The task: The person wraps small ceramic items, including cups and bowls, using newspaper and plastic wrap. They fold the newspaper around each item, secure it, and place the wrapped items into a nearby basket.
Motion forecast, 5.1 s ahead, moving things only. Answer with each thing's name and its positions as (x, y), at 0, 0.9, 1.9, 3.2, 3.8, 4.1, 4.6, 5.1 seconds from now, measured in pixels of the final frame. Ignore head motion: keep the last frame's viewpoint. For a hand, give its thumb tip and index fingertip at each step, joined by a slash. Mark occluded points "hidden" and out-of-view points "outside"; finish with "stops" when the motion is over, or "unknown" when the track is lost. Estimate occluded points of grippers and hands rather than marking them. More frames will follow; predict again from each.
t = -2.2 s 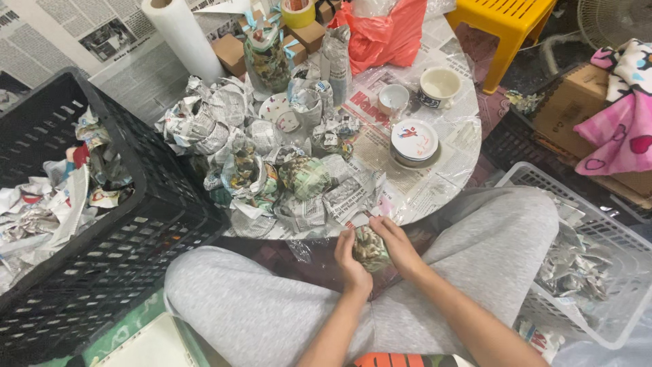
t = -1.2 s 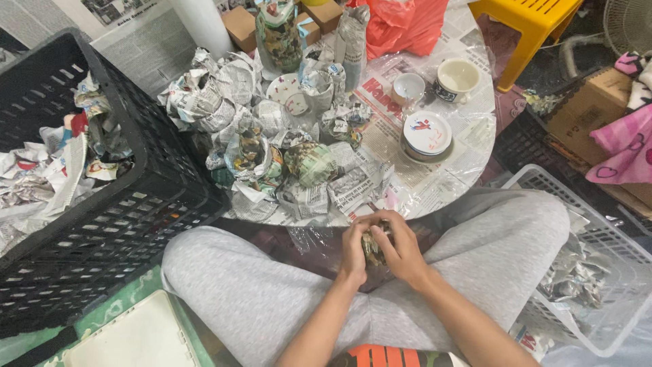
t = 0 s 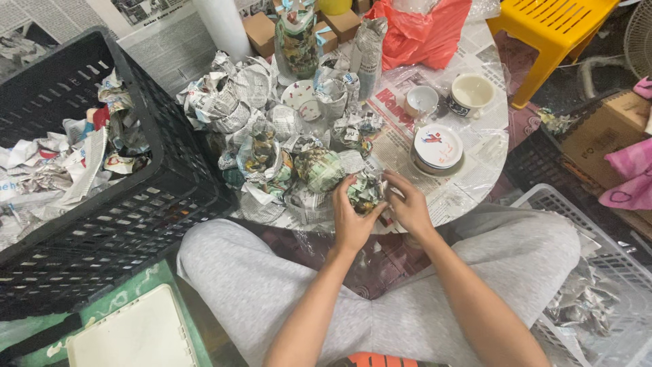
newspaper sheet with blue headline: hidden hidden hidden hidden (524, 240) (419, 242) (345, 234) (351, 239)
left hand: (384, 205)/(352, 179) (386, 199)/(363, 173) (493, 232)/(488, 194) (583, 291)/(589, 276) (505, 227)/(512, 209) (392, 240)/(398, 215) (344, 233)/(332, 214) (340, 229)/(340, 218)
right hand: (391, 195)/(384, 174) (387, 195)/(384, 188) (520, 240)/(536, 221) (616, 246)/(615, 236) (546, 211)/(575, 190) (425, 208)/(432, 186) (335, 269)/(358, 199) (367, 233)/(371, 199)

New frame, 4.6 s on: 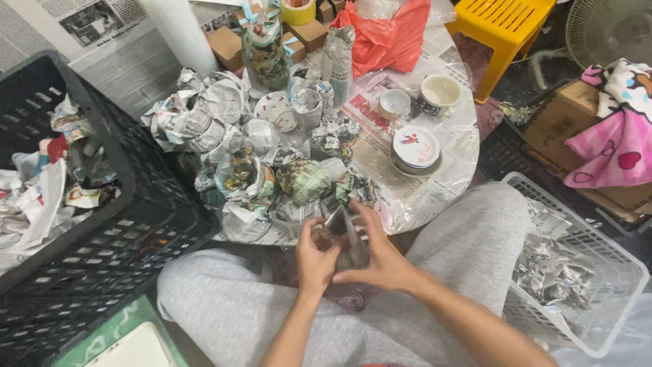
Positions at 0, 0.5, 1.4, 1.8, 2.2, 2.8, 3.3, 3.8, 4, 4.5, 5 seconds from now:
newspaper sheet with blue headline: (344, 240) (350, 244) (346, 232) (341, 233) (350, 246) (349, 254) (353, 244) (367, 249) (375, 269) (381, 271) (391, 298)
left hand: (342, 239)/(328, 222) (338, 235)/(336, 225) (326, 235)/(324, 224) (321, 239)/(319, 226) (329, 240)/(314, 221) (327, 241)/(325, 225) (329, 245)/(326, 226) (332, 255)/(331, 242) (333, 264)/(327, 247) (356, 252)/(345, 211) (360, 269)/(361, 236)
right hand: (339, 276)/(355, 203) (367, 236)/(366, 202) (397, 214)/(393, 209) (381, 254)/(374, 214) (382, 236)/(377, 229) (385, 276)/(363, 245) (387, 250)/(372, 233) (408, 224)/(401, 214) (417, 208)/(417, 193) (405, 190)/(414, 172) (430, 154)/(447, 152)

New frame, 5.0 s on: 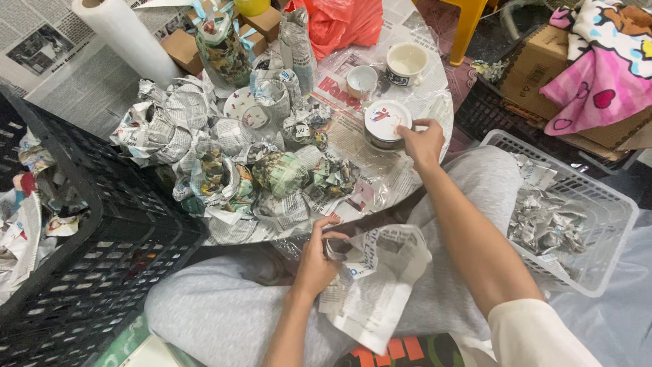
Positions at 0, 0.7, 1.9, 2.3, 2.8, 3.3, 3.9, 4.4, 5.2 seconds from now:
newspaper sheet with blue headline: (375, 280) (368, 276) (363, 272) (363, 260) (360, 271) (359, 270) (357, 264) (347, 252) (344, 261)
small white dish with red and blue motif: (387, 119) (397, 108) (354, 242) (358, 258) (355, 261) hidden hidden hidden hidden
left hand: (342, 257)/(337, 223) (347, 238)/(339, 231) (331, 252)/(344, 239) (344, 249)/(342, 230) (331, 244)/(338, 231) (329, 253)/(333, 244) (343, 255)/(338, 225) (343, 245)/(335, 220) (345, 256)/(343, 224)
right hand: (399, 129)/(416, 124) (416, 118)/(418, 112) (375, 240)/(377, 231) (370, 248)/(381, 245) (372, 248)/(356, 238) (363, 259)/(356, 251) (366, 248)/(366, 225) (347, 250)/(352, 232) (354, 285)/(355, 272)

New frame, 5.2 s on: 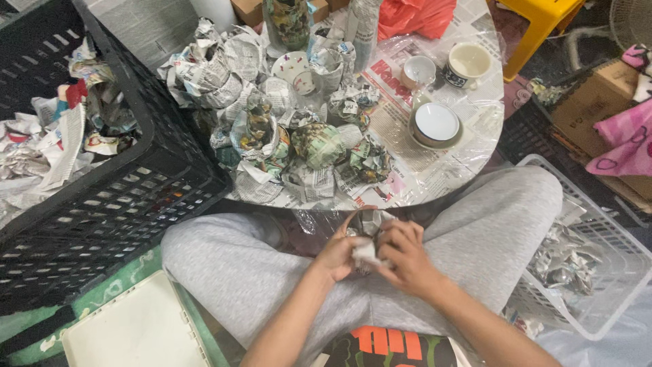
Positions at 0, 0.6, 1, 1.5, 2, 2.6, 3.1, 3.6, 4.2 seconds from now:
newspaper sheet with blue headline: (367, 243) (368, 235) (365, 245) (362, 224) (351, 186) (401, 84) (380, 125) (375, 130) (392, 120)
left hand: (367, 239)/(371, 208) (362, 221)/(368, 209) (357, 224)/(364, 213) (336, 198)/(362, 201) (314, 163)/(328, 175) (375, 68)/(367, 63) (375, 172)/(374, 123) (371, 169)/(371, 125) (387, 136)/(397, 98)
right hand: (373, 267)/(377, 255) (376, 241)/(369, 222) (368, 271)/(356, 238) (359, 238)/(368, 225) (358, 183)/(361, 185) (403, 88)/(410, 74) (379, 106)/(383, 112) (365, 111)/(381, 99) (412, 136)/(419, 93)

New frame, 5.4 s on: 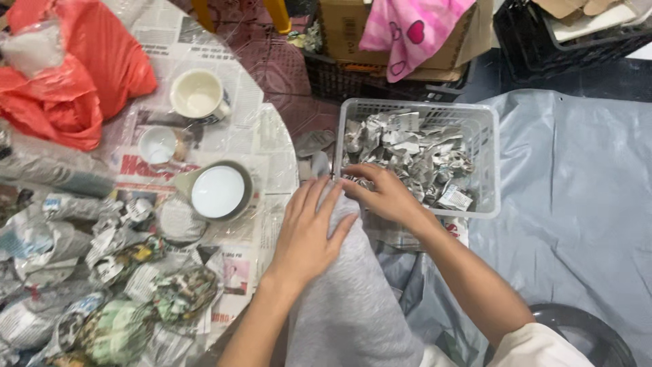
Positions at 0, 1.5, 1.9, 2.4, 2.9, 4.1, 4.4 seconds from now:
crumpled newspaper sheet with blue lettering: hidden (368, 156) (378, 126) (308, 145) (245, 342) outside outside
left hand: (352, 217)/(337, 180) (341, 203)/(336, 180) (339, 205)/(331, 181) (326, 223)/(312, 189) outside outside outside
right hand: (342, 183)/(342, 168) (371, 170)/(355, 166) (401, 124)/(404, 120) (347, 144)/(349, 132) (238, 304)/(232, 284) (259, 331)/(254, 331) (251, 329)/(244, 329)

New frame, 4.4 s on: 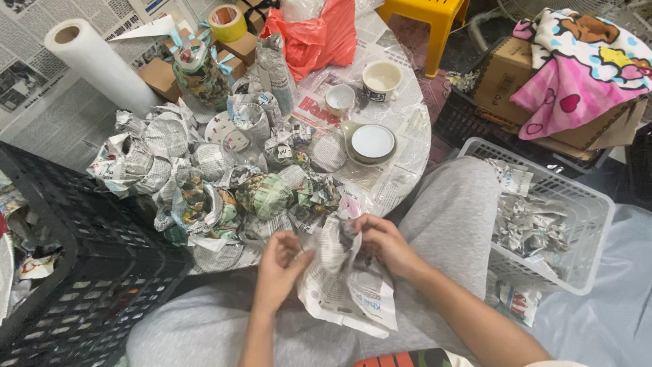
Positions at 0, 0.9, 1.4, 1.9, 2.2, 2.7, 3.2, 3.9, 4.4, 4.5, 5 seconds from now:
crumpled newspaper sheet with blue lettering: (346, 277) (352, 291) (353, 288) (334, 271) (331, 269) (344, 245) (331, 240) (328, 261) (313, 273) (315, 258) (330, 280)
small white dish with blue rim: (372, 141) (372, 141) (372, 141) (372, 141) (372, 141) (372, 141) (376, 140) (366, 159) (339, 255) (351, 246) (341, 246)
left hand: (313, 255)/(300, 241) (318, 275)/(333, 259) (323, 258)/(319, 240) (302, 244)/(309, 241) (302, 245)/(306, 239) (318, 233)/(312, 225) (324, 232)/(302, 212) (306, 248)/(303, 226) (297, 248)/(296, 243) (291, 243)/(290, 236) (290, 242)/(302, 240)
right hand: (362, 237)/(359, 233) (346, 242)/(341, 245) (353, 244)/(342, 239) (397, 291)/(344, 229) (365, 265)/(347, 252) (363, 203)/(375, 174) (377, 158)/(378, 152) (374, 176)/(365, 166) (351, 277)/(337, 255) (362, 269)/(350, 246) (361, 253)/(357, 241)

